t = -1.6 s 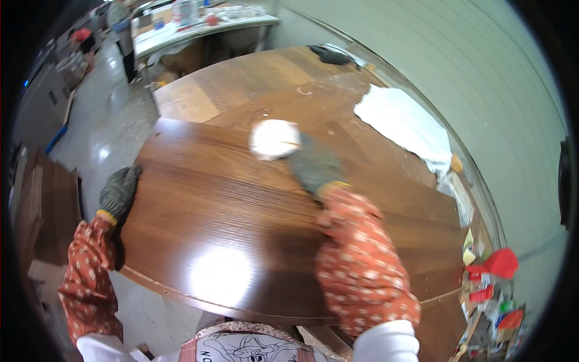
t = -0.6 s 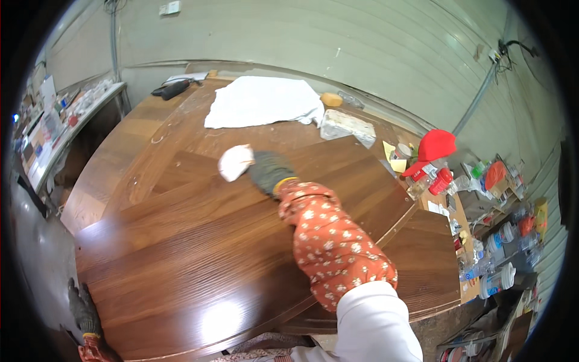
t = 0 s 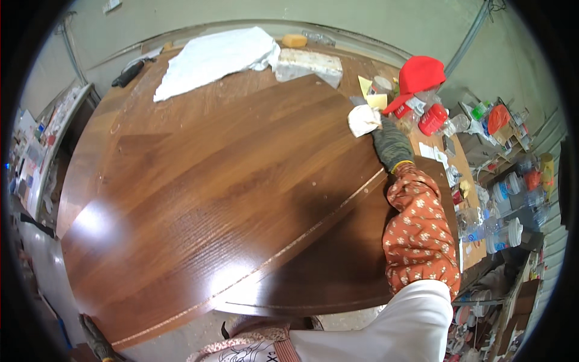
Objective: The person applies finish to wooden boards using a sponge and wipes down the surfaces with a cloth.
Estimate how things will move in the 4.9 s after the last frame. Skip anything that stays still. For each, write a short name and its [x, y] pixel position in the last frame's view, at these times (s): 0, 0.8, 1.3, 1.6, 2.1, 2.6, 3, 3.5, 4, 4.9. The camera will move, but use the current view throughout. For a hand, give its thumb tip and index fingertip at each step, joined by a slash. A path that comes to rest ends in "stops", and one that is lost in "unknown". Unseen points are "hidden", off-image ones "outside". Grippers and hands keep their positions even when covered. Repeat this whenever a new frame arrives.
dark wooden board with groove: [231, 195] [170, 227] [141, 265] [122, 273] [116, 294] [160, 258] [184, 288] [252, 261] [308, 273] [290, 260]
stained white wiping cloth: [364, 120] [253, 242] [113, 316] [234, 265] [150, 297] [178, 271] [224, 285] [215, 274] [379, 279] [399, 274]
left hand: [87, 318]/[81, 313] [91, 316]/[84, 303] [90, 326]/[88, 308] [83, 327]/[82, 312] [108, 351]/[100, 341] [135, 315]/[130, 300] [107, 334]/[105, 327] [111, 279]/[115, 263] [136, 293]/[155, 281] [172, 297]/[189, 281]
right hand: [378, 125]/[379, 120] [238, 299]/[224, 278] [111, 338]/[96, 326] [195, 320]/[177, 310] [140, 340]/[119, 322] [175, 323]/[159, 305] [232, 338]/[218, 325] [232, 334]/[221, 324] [392, 310]/[415, 295] [412, 299]/[429, 283]

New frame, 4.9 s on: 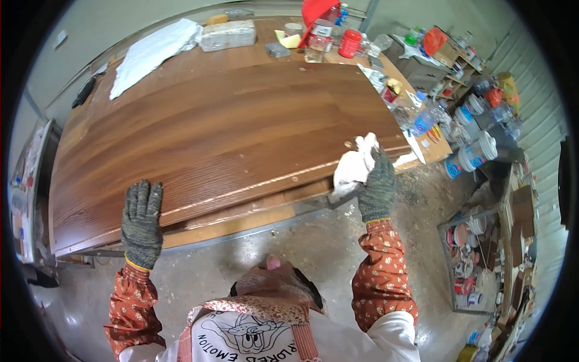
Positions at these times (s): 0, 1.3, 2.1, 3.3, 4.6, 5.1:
dark wooden board with groove: [226, 136] [234, 125] [227, 127] [186, 154] [102, 119] [102, 119]
stained white wiping cloth: [354, 168] [395, 124] [348, 55] stops
yellow sponge: [394, 86] [394, 86] hidden [281, 98] [97, 157] [87, 158]
left hand: [147, 216]/[157, 187] [211, 209]/[203, 180] [210, 216]/[202, 190] [247, 202]/[240, 175] [204, 252]/[187, 245] [205, 259]/[190, 252]
right hand: [367, 175]/[373, 151] [405, 134]/[406, 123] [381, 88]/[384, 76] [293, 71]/[269, 72] [109, 160]/[94, 155] [98, 160]/[85, 153]

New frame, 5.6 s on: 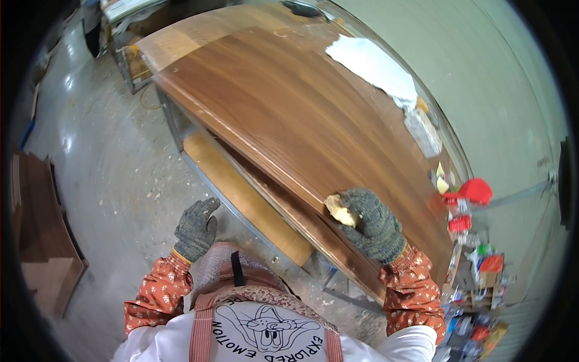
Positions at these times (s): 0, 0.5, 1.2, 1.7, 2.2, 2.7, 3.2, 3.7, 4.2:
dark wooden board with groove: [308, 131] [308, 131] [360, 203] [353, 210] [353, 207] [370, 217] [370, 210] [361, 202] [355, 205]
yellow sponge: [340, 209] [412, 296] [410, 302] [419, 311] [338, 280] [402, 307] [415, 322] [427, 331] hidden
left hand: [211, 220]/[216, 204] [221, 219]/[227, 204] [235, 218]/[242, 206] [270, 238]/[275, 228] [251, 228]/[258, 221] [253, 223]/[266, 215] [253, 215]/[283, 212] [242, 195]/[281, 185] [249, 198]/[275, 181]
right hand: [342, 222]/[340, 202] [410, 305]/[419, 296] [412, 307]/[415, 300] [412, 314]/[426, 313] [330, 288]/[346, 273] [399, 310]/[407, 306] [412, 322]/[422, 320] [423, 331]/[431, 331] [450, 289]/[461, 279]

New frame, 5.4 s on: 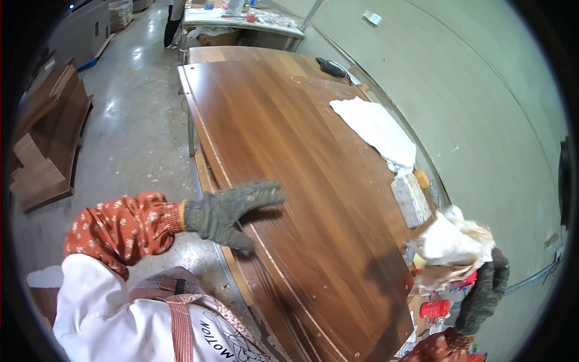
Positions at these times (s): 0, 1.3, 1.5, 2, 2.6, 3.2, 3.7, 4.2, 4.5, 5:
dark wooden board with groove: [312, 199] [273, 170] [272, 178] [279, 181] [288, 184] [285, 180] stops
stained white wiping cloth: [452, 246] [209, 124] [198, 97] [193, 87] [210, 73] [220, 109] [245, 144] [215, 125] [207, 125] [184, 126]
blue plastic bottle: outside outside outside outside outside outside outside [345, 322] [306, 233] [217, 137]
left hand: [256, 247]/[284, 199] [208, 142]/[216, 135] [195, 112]/[204, 106] [190, 89]/[197, 82] [202, 66]/[207, 60] [221, 98]/[232, 83] [241, 152]/[254, 136] [203, 120]/[225, 101] [205, 104]/[226, 115] [190, 114]/[198, 111]
right hand: [487, 264]/[492, 252] [343, 254]/[357, 244] [342, 254]/[356, 245] [341, 253]/[356, 244] [334, 263]/[350, 261] outside outside outside [261, 242]/[307, 209] [223, 157]/[237, 123]

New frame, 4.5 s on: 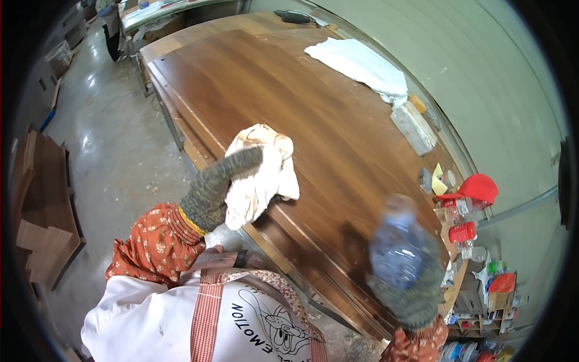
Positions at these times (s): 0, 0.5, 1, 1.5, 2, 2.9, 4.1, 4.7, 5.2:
stained white wiping cloth: [261, 172] [211, 166] [235, 134] [223, 117] [206, 91] [241, 133] [284, 202] [276, 196] [387, 294]
blue plastic bottle: [398, 246] [248, 153] [339, 144] [432, 264] [428, 277] [440, 315] hidden [437, 353] outside
left hand: [253, 153]/[277, 149] [216, 153]/[217, 140] [236, 145]/[243, 122] [221, 126]/[228, 108] [210, 102]/[214, 88] [254, 151]/[255, 134] [287, 215]/[292, 191] [276, 209]/[281, 188] [378, 308]/[389, 298]
right hand: [364, 264]/[389, 221] [284, 190]/[280, 144] [327, 172]/[364, 137] [413, 270]/[437, 269] [413, 278]/[439, 279] [423, 315]/[441, 315] unknown

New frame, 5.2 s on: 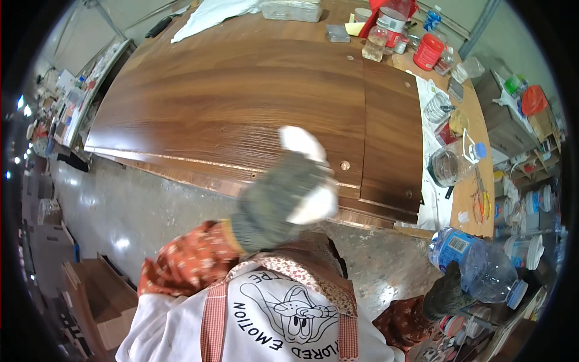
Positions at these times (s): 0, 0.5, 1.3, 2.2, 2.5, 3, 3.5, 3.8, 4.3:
dark wooden board with groove: [231, 109] [231, 109] [231, 109] [231, 109] [243, 105] [245, 96] [247, 113] [264, 128] [252, 137]
stained white wiping cloth: [309, 176] [361, 182] [225, 152] [130, 157] [107, 161] [117, 166] [112, 165] [117, 140] [111, 164]
blue plastic bottle: [475, 265] [472, 253] [475, 225] hidden hidden hidden [334, 205] stops
left hand: [312, 202]/[319, 180] [350, 197]/[362, 177] [226, 205]/[247, 186] [135, 163]/[131, 150] [104, 159]/[104, 154] [119, 168]/[109, 163] [114, 168]/[107, 159] [119, 143]/[114, 133] [115, 166]/[107, 156]
right hand: [456, 260]/[481, 262] [449, 247]/[480, 246] [445, 225]/[479, 225] [361, 171]/[387, 148] [341, 179]/[354, 153] [341, 145]/[358, 132] [410, 155]/[431, 160] [372, 228]/[405, 235] [317, 221]/[349, 213]

